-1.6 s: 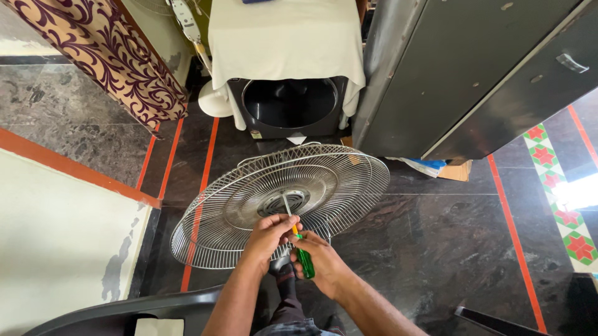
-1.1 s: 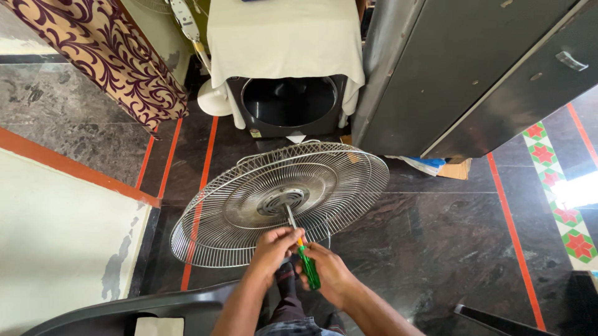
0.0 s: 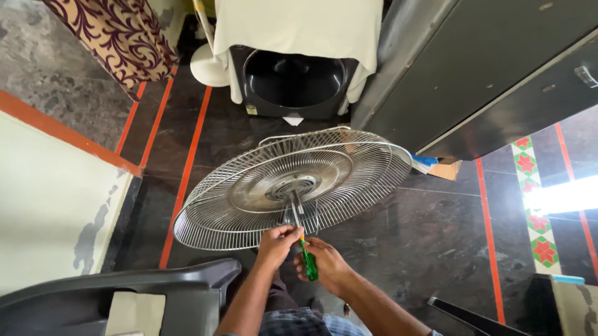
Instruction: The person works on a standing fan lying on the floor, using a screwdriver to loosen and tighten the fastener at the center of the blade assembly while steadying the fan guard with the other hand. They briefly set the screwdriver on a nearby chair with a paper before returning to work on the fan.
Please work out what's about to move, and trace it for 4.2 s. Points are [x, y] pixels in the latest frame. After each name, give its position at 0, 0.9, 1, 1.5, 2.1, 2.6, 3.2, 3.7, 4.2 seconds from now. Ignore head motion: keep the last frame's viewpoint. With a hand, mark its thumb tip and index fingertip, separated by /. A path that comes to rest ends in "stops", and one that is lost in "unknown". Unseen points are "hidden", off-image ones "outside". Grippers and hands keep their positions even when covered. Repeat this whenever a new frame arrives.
right hand: [305, 243]/[296, 245] [304, 240]/[299, 242] [300, 240]/[299, 239] [300, 245]/[299, 247] [295, 244]/[295, 242] [296, 241]/[292, 241] [296, 240]/[294, 239] [294, 236]/[293, 239] [299, 234]/[296, 235]

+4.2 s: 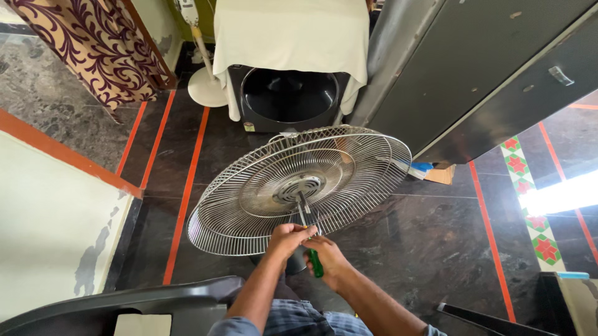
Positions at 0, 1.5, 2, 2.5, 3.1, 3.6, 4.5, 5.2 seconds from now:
left hand: [316, 227]/[310, 232] [313, 221]/[306, 230] [305, 221]/[310, 228] [311, 221]/[313, 227] [300, 212]/[307, 217] [298, 198]/[305, 201] stops

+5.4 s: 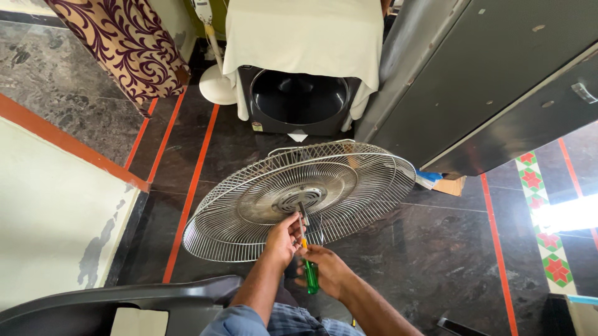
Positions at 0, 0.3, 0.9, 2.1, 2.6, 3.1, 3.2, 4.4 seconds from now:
green-handled screwdriver: [306, 249] [309, 248] [311, 248] [320, 256] [322, 259] [315, 262] [313, 264] [174, 326]
small metal screw: hidden hidden hidden [303, 227] [298, 242] [290, 255] [290, 257] hidden
left hand: [299, 207]/[302, 209] [299, 206]/[303, 210] [300, 206]/[305, 209] [299, 221]/[303, 224] [294, 235]/[296, 237] [285, 247]/[289, 250] [282, 247]/[287, 251] outside/[139, 334]
right hand: [303, 250]/[298, 253] [298, 250]/[304, 253] [300, 253]/[303, 252] [322, 257]/[309, 261] [324, 261]/[310, 265] [316, 264]/[303, 267] [314, 266]/[302, 269] [174, 332]/outside

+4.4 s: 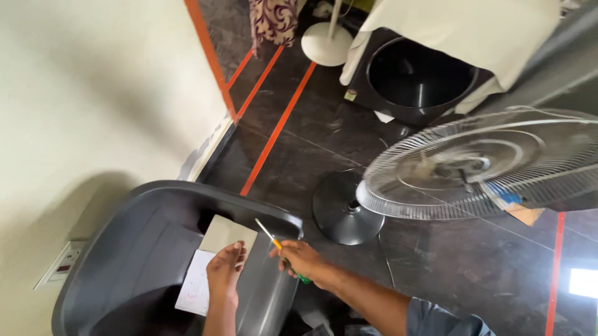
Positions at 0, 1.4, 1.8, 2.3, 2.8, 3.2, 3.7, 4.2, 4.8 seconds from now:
green-handled screwdriver: [279, 246] [255, 265] [258, 268] [270, 264] [335, 253] [402, 238] [408, 216] [401, 212] [399, 215]
left hand: [239, 243]/[244, 244] [220, 268]/[215, 268] [221, 273]/[217, 267] [233, 262]/[234, 255] [321, 245]/[322, 238] [382, 225]/[382, 225] [407, 202]/[403, 208] [404, 199]/[402, 203] [400, 203]/[399, 207]
right hand: [281, 251]/[272, 258] [252, 266]/[250, 274] [254, 269]/[254, 276] [265, 263]/[261, 269] [330, 258]/[318, 252] [400, 243]/[387, 231] [408, 221]/[397, 217] [399, 215]/[389, 213] [399, 217]/[388, 214]

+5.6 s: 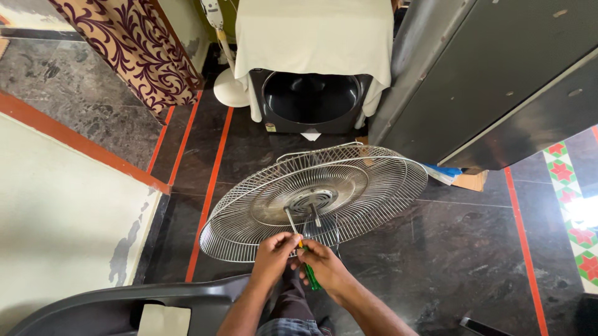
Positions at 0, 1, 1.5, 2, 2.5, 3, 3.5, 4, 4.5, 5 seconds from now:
green-handled screwdriver: [301, 247] [298, 247] [296, 249] [291, 250] [288, 249] [287, 250] [290, 248] stops
left hand: [296, 237]/[302, 240] [297, 232]/[296, 239] [297, 232]/[292, 242] [292, 233]/[290, 242] [286, 231]/[291, 242] [287, 231]/[295, 232] [289, 227]/[294, 233] [294, 229]/[292, 236] stops
right hand: [300, 251]/[293, 251] [289, 255]/[296, 254] [284, 255]/[289, 258] [286, 256]/[287, 258] [286, 256]/[284, 257] [289, 254]/[286, 252] [289, 249]/[286, 250] [284, 251]/[290, 252] [292, 247]/[286, 250] [289, 245]/[284, 247]

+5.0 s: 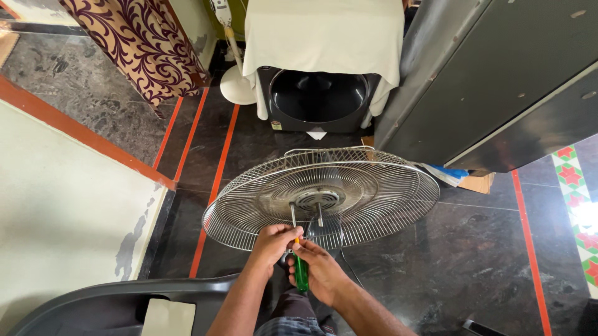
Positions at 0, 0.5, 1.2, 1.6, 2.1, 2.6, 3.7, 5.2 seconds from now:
left hand: [300, 228]/[301, 235] [295, 225]/[301, 232] [295, 230]/[298, 235] [300, 230]/[294, 235] [291, 226]/[296, 230] [292, 223]/[298, 229] [290, 207]/[296, 211] [291, 213]/[300, 216]

